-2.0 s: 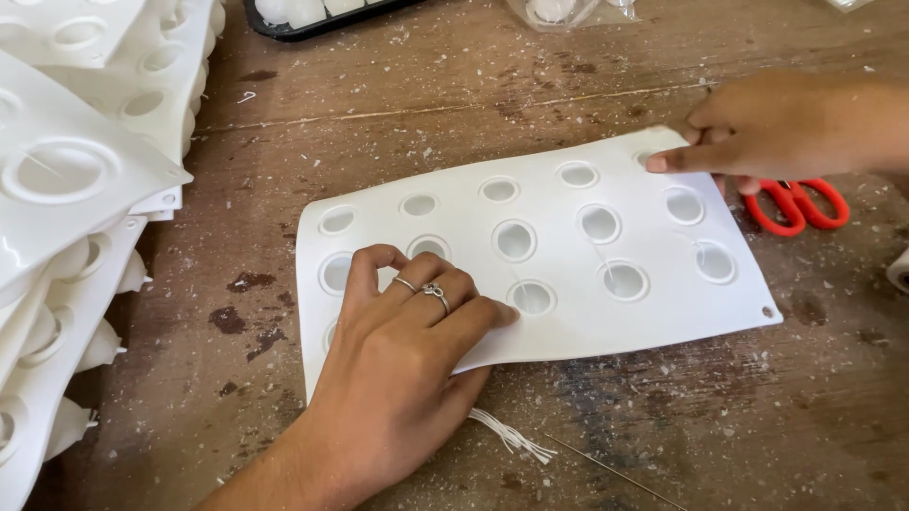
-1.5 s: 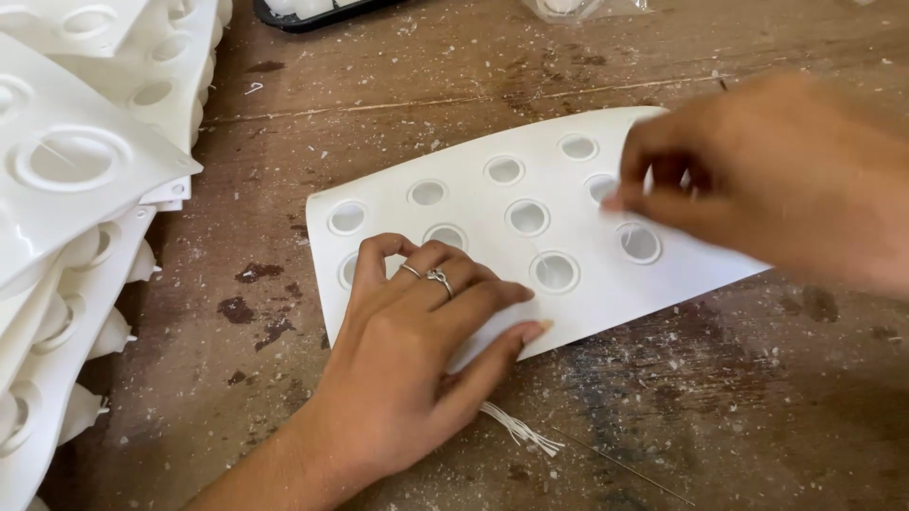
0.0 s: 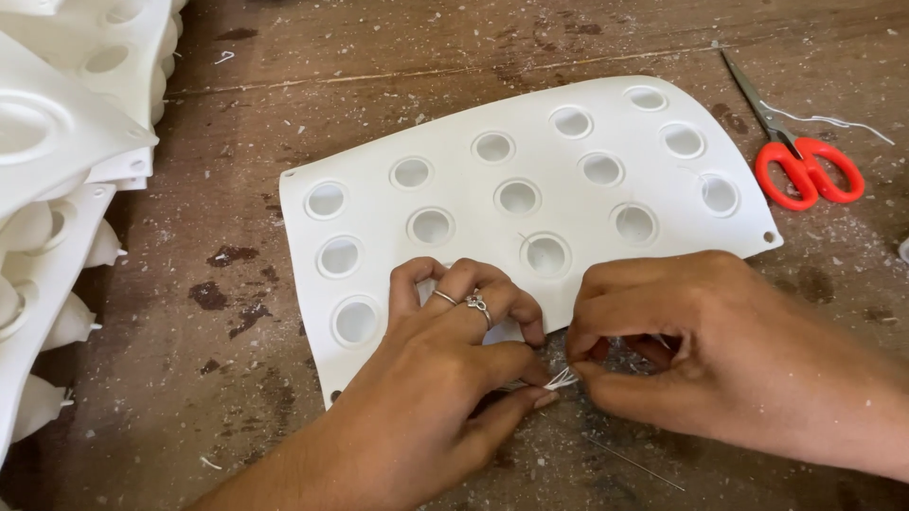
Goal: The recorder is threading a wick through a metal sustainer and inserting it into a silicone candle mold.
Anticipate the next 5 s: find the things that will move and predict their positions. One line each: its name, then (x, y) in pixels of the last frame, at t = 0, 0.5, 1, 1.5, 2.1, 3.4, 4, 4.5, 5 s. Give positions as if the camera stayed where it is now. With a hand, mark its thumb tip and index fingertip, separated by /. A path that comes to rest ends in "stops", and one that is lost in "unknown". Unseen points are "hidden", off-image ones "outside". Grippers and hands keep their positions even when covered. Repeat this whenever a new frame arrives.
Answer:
long metal needle: (639, 466) (639, 466) (639, 466) (639, 466) hidden (546, 343) (544, 354) (542, 363) (541, 346)
short white wick: hidden (606, 289) (534, 297) (531, 328) (546, 370) (531, 358) (545, 343) (555, 332) (550, 376)
bundle of white wicks: (554, 382) (515, 425) stops
left hand: (542, 415)/(535, 393) (578, 437)/(522, 376) (508, 331)/(529, 291) (517, 326)/(525, 299) (553, 371)/(542, 353) (523, 347)/(532, 319) (548, 365)/(549, 336) (509, 338)/(474, 289) (531, 349)/(490, 301)
right hand: (593, 386)/(586, 365) (616, 294)/(617, 278) (588, 336)/(576, 320) (573, 352)/(564, 316) (595, 454)/(624, 444) (583, 347)/(593, 312) (571, 356)/(553, 338) (599, 326)/(573, 278) (581, 349)/(581, 238)

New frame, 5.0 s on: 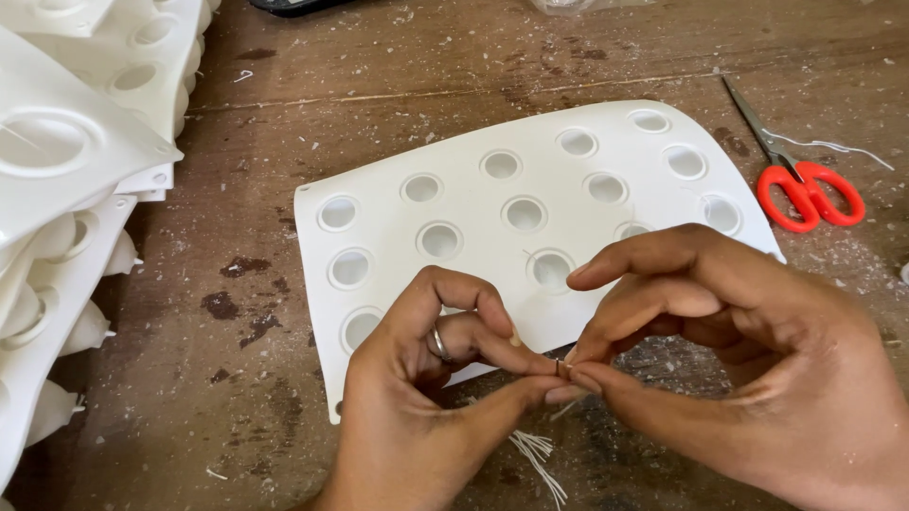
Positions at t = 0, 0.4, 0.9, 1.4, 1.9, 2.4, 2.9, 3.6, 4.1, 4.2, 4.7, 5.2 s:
long metal needle: (557, 372) (567, 374) hidden hidden hidden hidden (559, 423) (557, 410) (545, 407) (542, 409) (546, 397) (553, 398)
short white wick: (567, 403) (585, 412) (575, 412) (576, 420) (569, 420) (573, 419) (597, 393) (572, 361) (584, 358) (584, 359) (588, 355) (588, 391)
left hand: (546, 373)/(506, 325) (559, 385)/(515, 324) (563, 386)/(518, 326) (559, 392)/(524, 328) (568, 392)/(529, 327) (553, 388)/(517, 310) (554, 386)/(511, 304) (545, 377)/(506, 303) (546, 375)/(547, 295) (547, 377)/(558, 311) (547, 369)/(551, 349) (540, 364)/(533, 349)
right hand: (597, 376)/(598, 266) (602, 380)/(592, 285) (599, 384)/(590, 296) (600, 381)/(583, 271) (595, 399)/(554, 333) (603, 405)/(566, 365) (611, 393)/(586, 370) (601, 379)/(558, 320) (609, 377)/(590, 361) (605, 377)/(587, 366) (590, 385)/(568, 335) (600, 376)/(583, 350)

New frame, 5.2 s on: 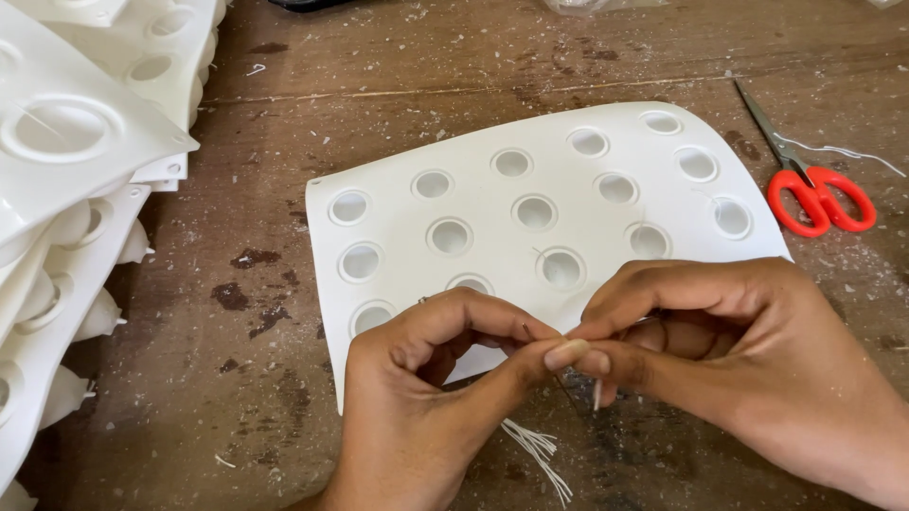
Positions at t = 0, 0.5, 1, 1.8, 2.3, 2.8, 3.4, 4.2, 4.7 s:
long metal needle: (564, 389) (551, 386) (569, 411) (577, 395) (576, 405) (562, 456) (554, 484) (565, 342) (569, 281)
short white wick: (596, 386) (588, 344) (574, 360) (578, 374) (578, 383) (572, 380) (565, 376) hidden hidden
left hand: (550, 357)/(543, 342) (555, 349)/(541, 360) (576, 396)/(565, 377) (581, 402)/(571, 392) (574, 407)/(566, 394) (572, 420)/(575, 402) (582, 447)/(573, 429) (556, 443)/(573, 404) (449, 350)/(453, 281)
right hand: (608, 372)/(591, 345) (588, 365)/(570, 334) (609, 371)/(583, 340) (609, 384)/(585, 368) (613, 390)/(577, 367) (619, 408)/(583, 384) (583, 450)/(612, 435) (643, 422)/(588, 389) (608, 250)/(573, 216)

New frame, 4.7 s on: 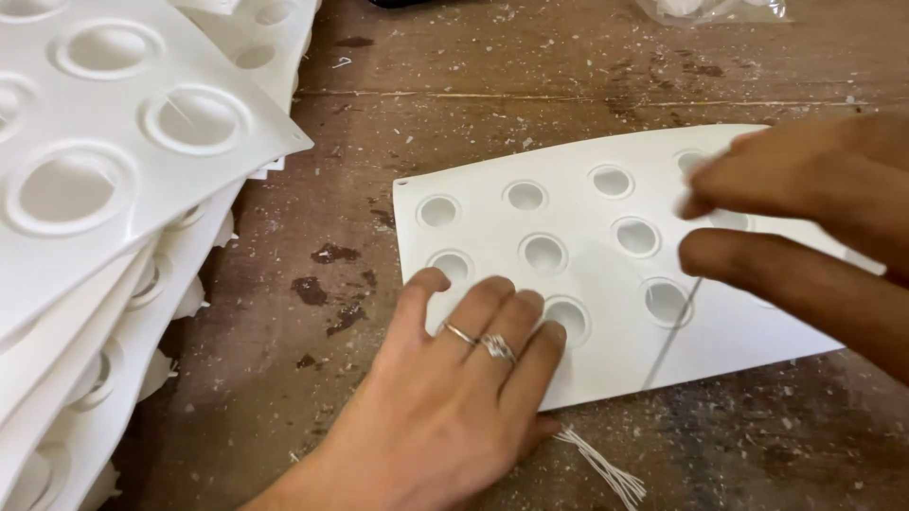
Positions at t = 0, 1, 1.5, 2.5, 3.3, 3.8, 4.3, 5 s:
white silicone candle mold: (636, 237) (666, 204) (631, 200) (656, 243) (673, 273) (680, 282) (668, 288) (662, 284)
long metal needle: (673, 332) (562, 225) (542, 220) hidden (626, 276) (706, 484) outside outside
left hand: (530, 398)/(543, 322) (516, 280)/(518, 272) (528, 314)/(534, 299) (547, 367)/(563, 326) (540, 355)/(554, 320) (521, 323)/(535, 289) (566, 475)/(600, 405) (562, 442)/(581, 413)
right hand: (726, 302)/(688, 258) (634, 273)/(614, 260) (613, 263)/(588, 257) (625, 327)/(593, 287) (598, 366)/(584, 336) (675, 437)/(655, 466) (721, 486)/(756, 467) (669, 373)/(596, 338)

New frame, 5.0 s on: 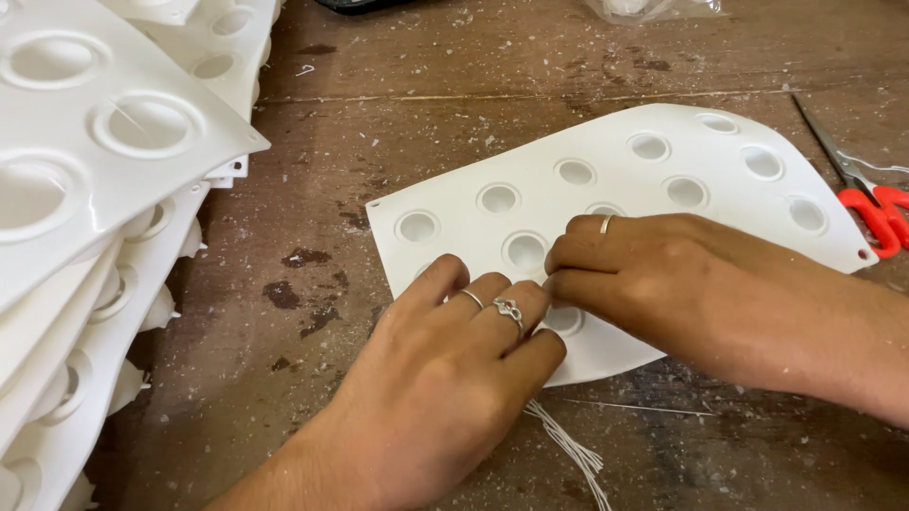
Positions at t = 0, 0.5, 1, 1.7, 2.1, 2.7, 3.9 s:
white silicone candle mold: (604, 224) (610, 231) (611, 225) (616, 227) (600, 223) (650, 187) (652, 178)
short white wick: hidden (558, 310) (564, 297) (589, 245) stops
bundle of white wicks: (571, 446) (571, 446) (571, 446) (571, 446) (571, 446) (571, 446) (565, 407)
left hand: (522, 371)/(537, 343) (497, 356)/(524, 318) (496, 357)/(525, 316) (497, 378)/(533, 333) (413, 401)/(468, 353) (550, 382)/(541, 344) (610, 450)/(591, 433)
right hand: (622, 315)/(556, 290) (592, 308)/(546, 269) (597, 292)/(552, 260) (640, 201)/(609, 176) (737, 167)/(773, 156) (662, 438)/(636, 413) (647, 410)/(621, 400)

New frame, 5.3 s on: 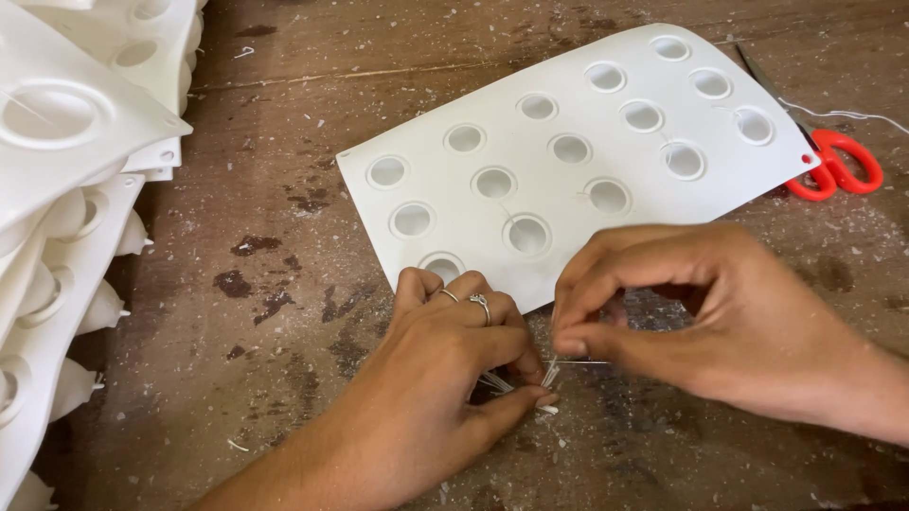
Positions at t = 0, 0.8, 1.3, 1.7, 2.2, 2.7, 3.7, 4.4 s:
long metal needle: (579, 362) (579, 362) (565, 354) (569, 327) (570, 330) (571, 333) (544, 349) (546, 355)
short white wick: (551, 369) (586, 369) (600, 382) (583, 356) (584, 368) (582, 335) (557, 348) (561, 352)
bundle of white wicks: (520, 389) (525, 416) stops
left hand: (537, 412)/(520, 398) (507, 360)/(516, 330) (486, 348)/(510, 327) (536, 343)/(539, 318) (549, 369)/(552, 323) (533, 349)/(541, 332) (542, 375)/(542, 357) (552, 381)/(550, 366)
right hand: (581, 369)/(567, 355) (599, 353)/(577, 334) (593, 360)/(596, 338) (610, 348)/(589, 333) (601, 363)/(567, 353) (606, 315)/(587, 287) (591, 365)/(576, 342) (593, 364)/(576, 335)

